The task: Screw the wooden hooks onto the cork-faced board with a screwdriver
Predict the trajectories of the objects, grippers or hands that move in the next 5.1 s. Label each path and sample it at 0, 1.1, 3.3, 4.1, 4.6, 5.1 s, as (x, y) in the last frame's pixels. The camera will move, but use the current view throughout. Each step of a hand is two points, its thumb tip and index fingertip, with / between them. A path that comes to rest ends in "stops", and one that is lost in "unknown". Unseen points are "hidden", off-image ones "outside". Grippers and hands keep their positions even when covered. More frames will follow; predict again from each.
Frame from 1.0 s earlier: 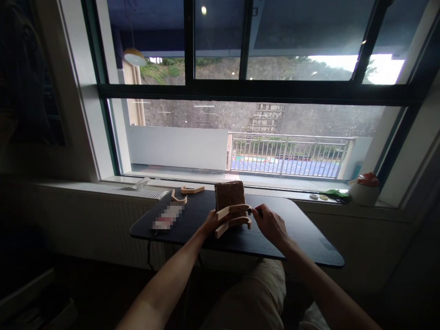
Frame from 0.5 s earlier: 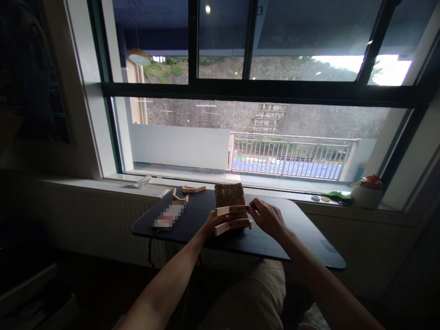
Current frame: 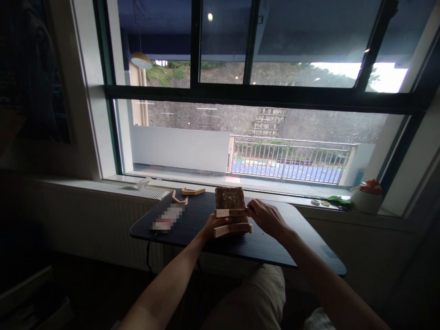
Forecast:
black-handled screwdriver: (248, 210) (243, 192) (237, 187) (254, 209) (247, 209) (250, 205)
right hand: (250, 209)/(251, 210) (250, 203)/(245, 202) (232, 195)/(235, 198) (248, 212)/(254, 209) (245, 211)/(249, 213) (248, 211)/(253, 204)

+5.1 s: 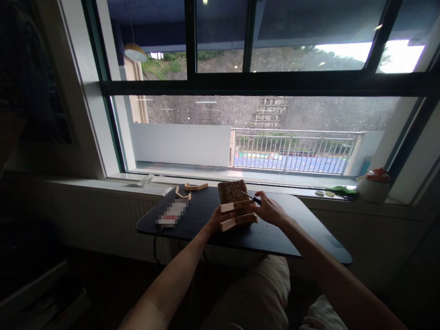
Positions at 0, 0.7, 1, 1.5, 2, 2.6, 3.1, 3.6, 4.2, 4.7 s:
cork-faced board with wooden hooks: (235, 204) (237, 204) (237, 204) (237, 204) (237, 204) (238, 205) (235, 205) (238, 219) (242, 228) (243, 228)
black-handled screwdriver: (253, 198) (259, 211) (257, 212) (255, 209) (255, 210) (257, 209) (251, 203) (244, 203) (249, 210) (250, 210)
left hand: (235, 214)/(238, 205) (237, 216)/(236, 204) (237, 215)/(238, 206) (236, 215)/(235, 205) (237, 216)/(235, 208) (237, 216)/(236, 207) (236, 215)/(239, 208) (228, 216)/(227, 207) (233, 224)/(235, 213) (233, 224)/(234, 213)
right hand: (251, 204)/(256, 196) (262, 216)/(257, 208) (261, 217)/(257, 212) (262, 216)/(254, 211) (259, 213)/(257, 209) (261, 212)/(263, 211) (253, 204)/(254, 205) (243, 193)/(245, 193) (246, 192)/(248, 197) (250, 201)/(251, 200)

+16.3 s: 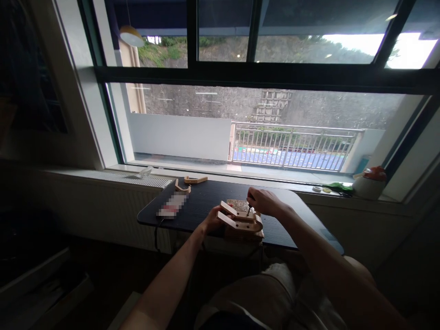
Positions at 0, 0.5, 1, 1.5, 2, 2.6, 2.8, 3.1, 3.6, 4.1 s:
left hand: (237, 220)/(239, 211) (237, 218)/(238, 208) (237, 217)/(240, 208) (235, 219)/(236, 211) (235, 218)/(236, 208) (235, 219)/(236, 211) (236, 218)/(236, 210) (236, 218)/(236, 208) (192, 203)/(185, 191) (181, 208)/(172, 193)

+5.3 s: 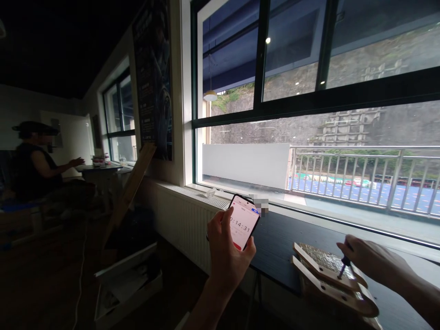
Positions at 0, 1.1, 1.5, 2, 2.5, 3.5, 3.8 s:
smartphone with lit screen: (241, 223) (242, 227) (240, 232) stops
left hand: (244, 235)/(233, 209) (251, 235)/(241, 216) (273, 237)/(267, 223) (297, 246)/(308, 255) (298, 245)/(311, 255) (300, 246)/(312, 259) (300, 246)/(313, 260)
right hand: (339, 244)/(350, 257) (340, 243)/(349, 253) (338, 242)/(348, 251) (335, 237)/(342, 246) (342, 242)/(349, 250) (344, 243)/(345, 245) (343, 239)/(352, 249)

